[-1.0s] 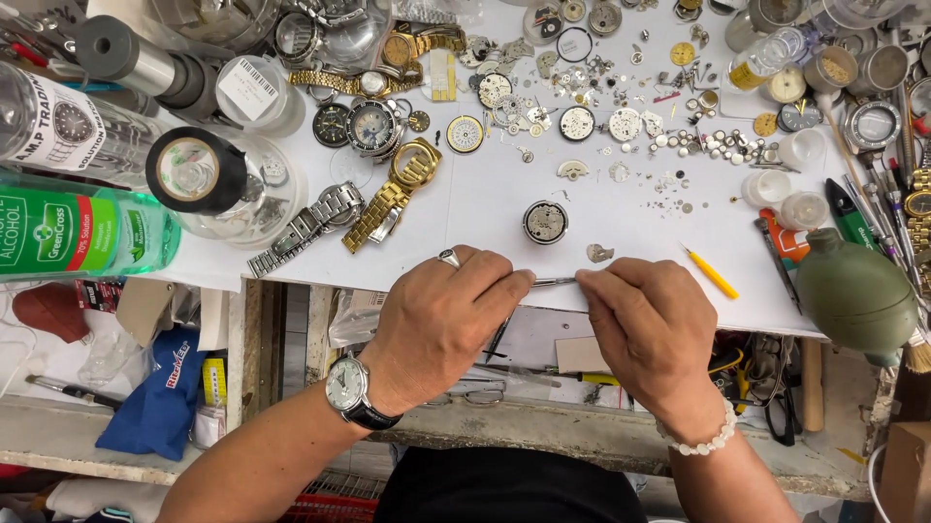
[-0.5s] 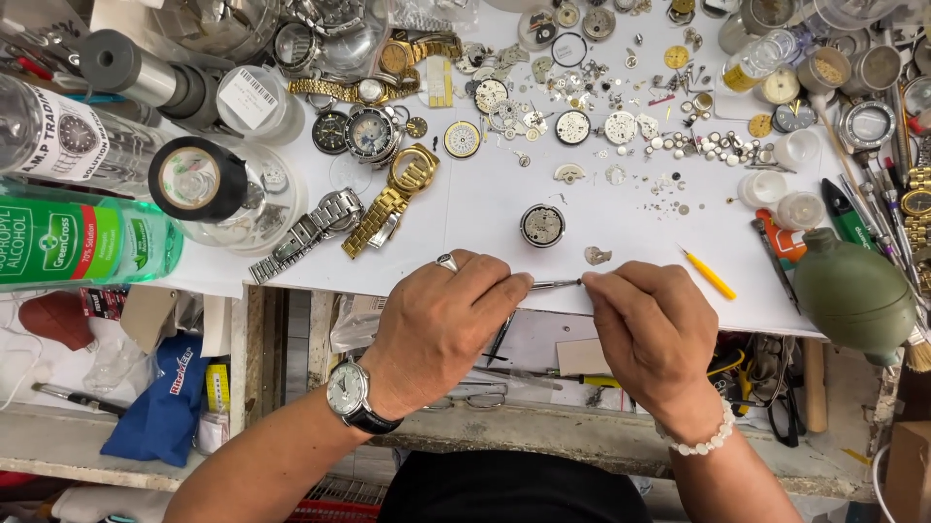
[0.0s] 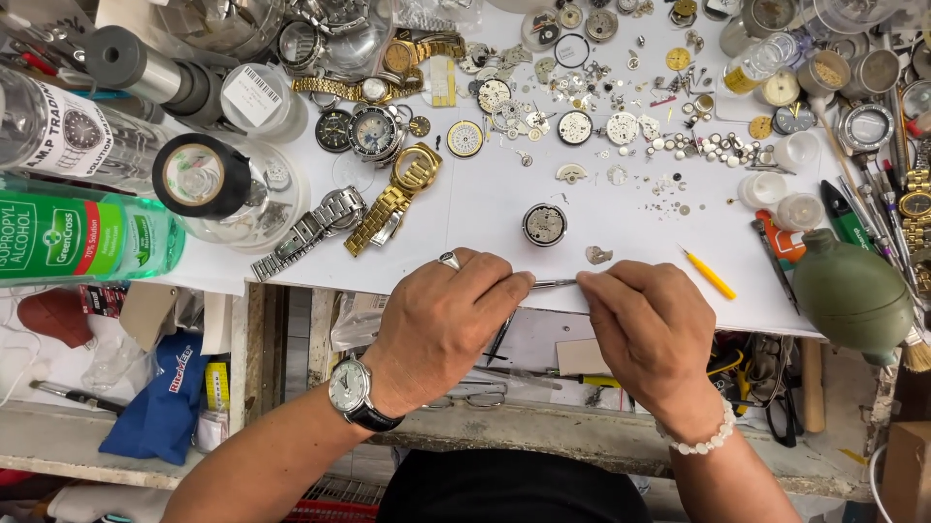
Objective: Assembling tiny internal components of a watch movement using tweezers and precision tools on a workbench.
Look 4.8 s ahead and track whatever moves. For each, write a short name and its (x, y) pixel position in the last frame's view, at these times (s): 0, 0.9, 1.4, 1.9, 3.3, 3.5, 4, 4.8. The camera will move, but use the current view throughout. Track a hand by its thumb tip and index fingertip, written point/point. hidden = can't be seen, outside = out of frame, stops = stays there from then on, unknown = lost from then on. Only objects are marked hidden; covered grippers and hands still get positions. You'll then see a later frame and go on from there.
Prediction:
metal tweezers: (544, 283) (546, 285) (551, 285) (552, 286) (537, 288) (535, 290) (526, 295) (526, 291)
teal cleaning putty: hidden (600, 279) hidden hidden (608, 289) (640, 281) (696, 309) (657, 287)
left hand: (514, 270)/(522, 278) (493, 262)/(524, 278) (529, 285)/(535, 275) (528, 285)/(534, 278) (519, 295)/(520, 277) (518, 299)/(517, 276) (503, 301)/(504, 286) (504, 294)/(502, 281)
right hand: (594, 280)/(589, 275) (619, 279)/(615, 274) (617, 279)/(612, 274) (608, 280)/(602, 272) (619, 288)/(621, 289) (652, 291)/(652, 292) (676, 297)/(671, 291) (657, 289)/(662, 270)

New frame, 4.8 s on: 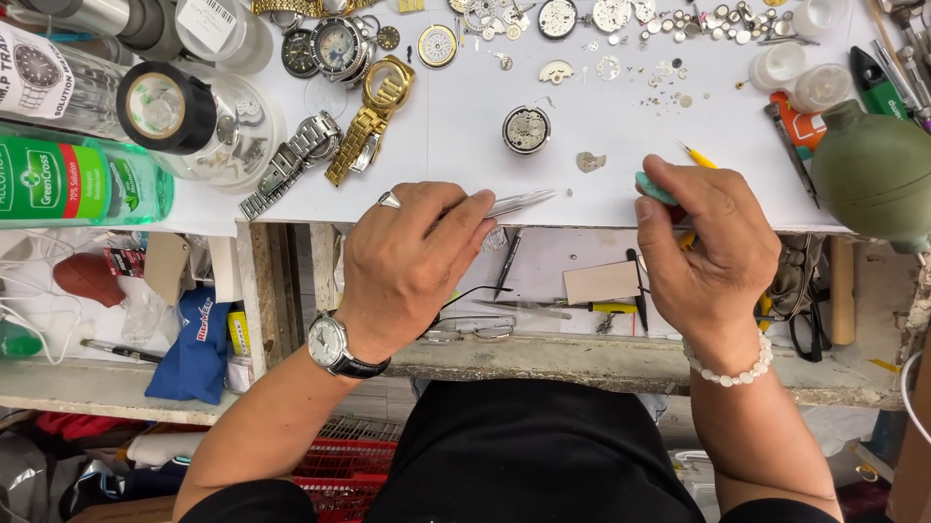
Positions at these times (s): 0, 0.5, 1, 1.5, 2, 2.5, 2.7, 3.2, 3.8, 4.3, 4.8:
metal tweezers: (509, 205) (529, 201) (513, 201) (523, 204) (531, 204) (516, 209) (511, 210) stops
teal cleaning putty: (653, 189) (648, 190) (645, 190) (638, 190) (639, 189) (572, 198) (565, 199) stops
left hand: (487, 210)/(483, 196) (477, 192)/(506, 198) (443, 188)/(490, 196) (465, 197)/(500, 197) (473, 191)/(509, 198) (489, 197)/(491, 205) (437, 187)/(477, 210) (453, 185)/(469, 220) (457, 186)/(473, 216) (461, 188)/(476, 209) (473, 192)/(476, 210)
right hand: (654, 192)/(656, 168) (648, 194)/(651, 175) (647, 196)/(651, 178) (637, 200)/(646, 181) (645, 199)/(647, 184) (585, 201)/(583, 194) (581, 199)/(573, 198) (571, 199)/(569, 199) (579, 202)/(582, 191) (577, 195)/(578, 184) (576, 197)/(579, 183)

